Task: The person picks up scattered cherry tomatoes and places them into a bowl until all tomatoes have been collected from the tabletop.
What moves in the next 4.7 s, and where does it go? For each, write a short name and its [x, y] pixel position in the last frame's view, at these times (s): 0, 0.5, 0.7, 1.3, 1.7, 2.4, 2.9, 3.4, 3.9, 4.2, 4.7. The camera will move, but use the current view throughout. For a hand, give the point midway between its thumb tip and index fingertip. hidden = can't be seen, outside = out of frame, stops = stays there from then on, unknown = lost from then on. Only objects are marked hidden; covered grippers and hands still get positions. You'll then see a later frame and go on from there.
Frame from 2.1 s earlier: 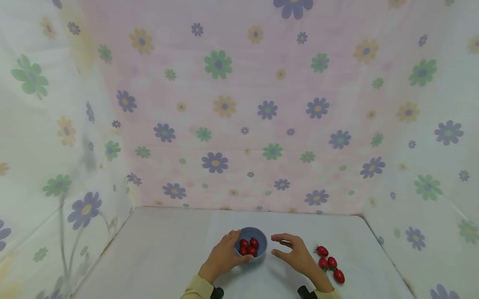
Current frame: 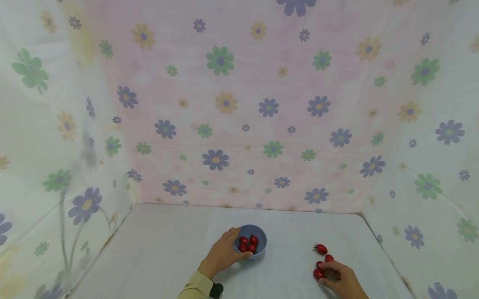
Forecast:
red cherry tomato: [320, 265] [319, 264] [318, 263] [317, 262] [317, 265] [318, 269] [317, 269] [315, 264] [309, 260] [303, 257] [286, 248]
red cherry tomato: [318, 273] [318, 273] [318, 273] [315, 271] [314, 273] [312, 276] [315, 284] [309, 284] stops
right hand: [313, 274] [314, 267] [312, 267] [310, 266] [308, 269] [308, 271] [310, 270] [308, 265] [302, 260] [295, 256] [279, 248]

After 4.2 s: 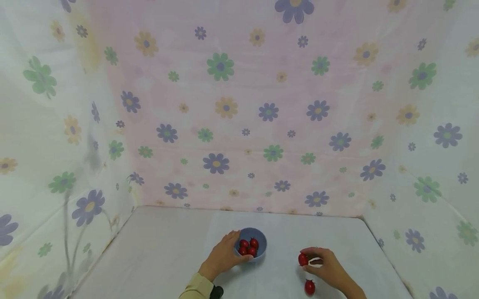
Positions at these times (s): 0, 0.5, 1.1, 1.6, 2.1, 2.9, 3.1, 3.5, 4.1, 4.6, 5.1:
red cherry tomato: [303, 260] [286, 251] [268, 244] [259, 238] [256, 235] [250, 242] stops
right hand: [295, 259] [279, 251] [261, 244] [253, 237] [249, 235] [248, 236] [251, 236] [259, 244] [283, 264] [298, 274] [299, 285]

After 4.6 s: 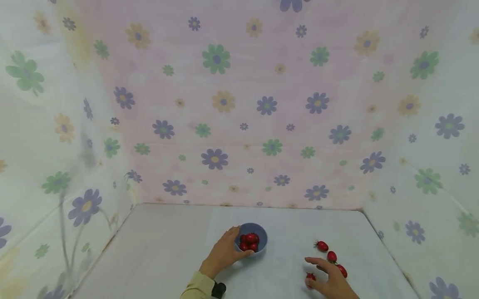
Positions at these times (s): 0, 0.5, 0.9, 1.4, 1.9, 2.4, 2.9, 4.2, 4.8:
red cherry tomato: [311, 279] [311, 280] [312, 282] [309, 283] [301, 278] [292, 272] [283, 259] [262, 240] [256, 245]
right hand: [298, 268] [300, 279] [302, 281] [301, 281] [294, 276] [284, 269] [276, 258] [255, 239] [254, 240]

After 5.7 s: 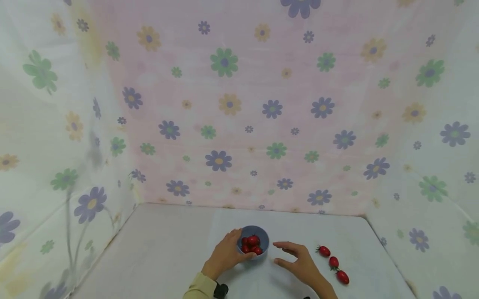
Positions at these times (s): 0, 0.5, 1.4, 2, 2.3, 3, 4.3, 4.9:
red cherry tomato: [324, 251] [324, 251] [324, 251] [325, 248] [324, 248] [321, 247] [302, 242] [283, 243]
right hand: [269, 251] [289, 256] [312, 254] [317, 249] [316, 246] [314, 245] [295, 242] [277, 243]

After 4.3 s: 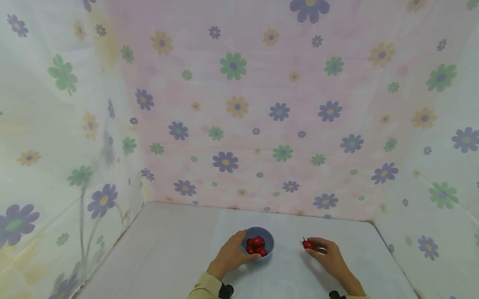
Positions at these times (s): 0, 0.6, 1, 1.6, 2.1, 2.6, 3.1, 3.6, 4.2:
red cherry tomato: [308, 245] [288, 246] [281, 245] [273, 241] [267, 241] [262, 241] [260, 241] [258, 242] [256, 246]
right hand: [301, 244] [282, 245] [274, 244] [266, 241] [261, 240] [257, 240] [254, 240] [255, 239] [266, 247]

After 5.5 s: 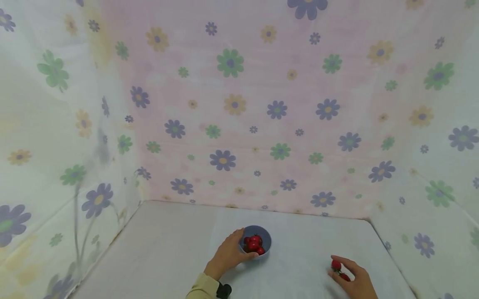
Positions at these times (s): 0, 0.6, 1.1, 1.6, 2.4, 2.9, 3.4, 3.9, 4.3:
red cherry tomato: [336, 265] [336, 265] [337, 266] [336, 264] [328, 262] [319, 265] [311, 263] [301, 259] [290, 254]
right hand: [324, 264] [327, 264] [328, 268] [327, 266] [320, 264] [311, 265] [303, 262] [294, 259] [282, 254]

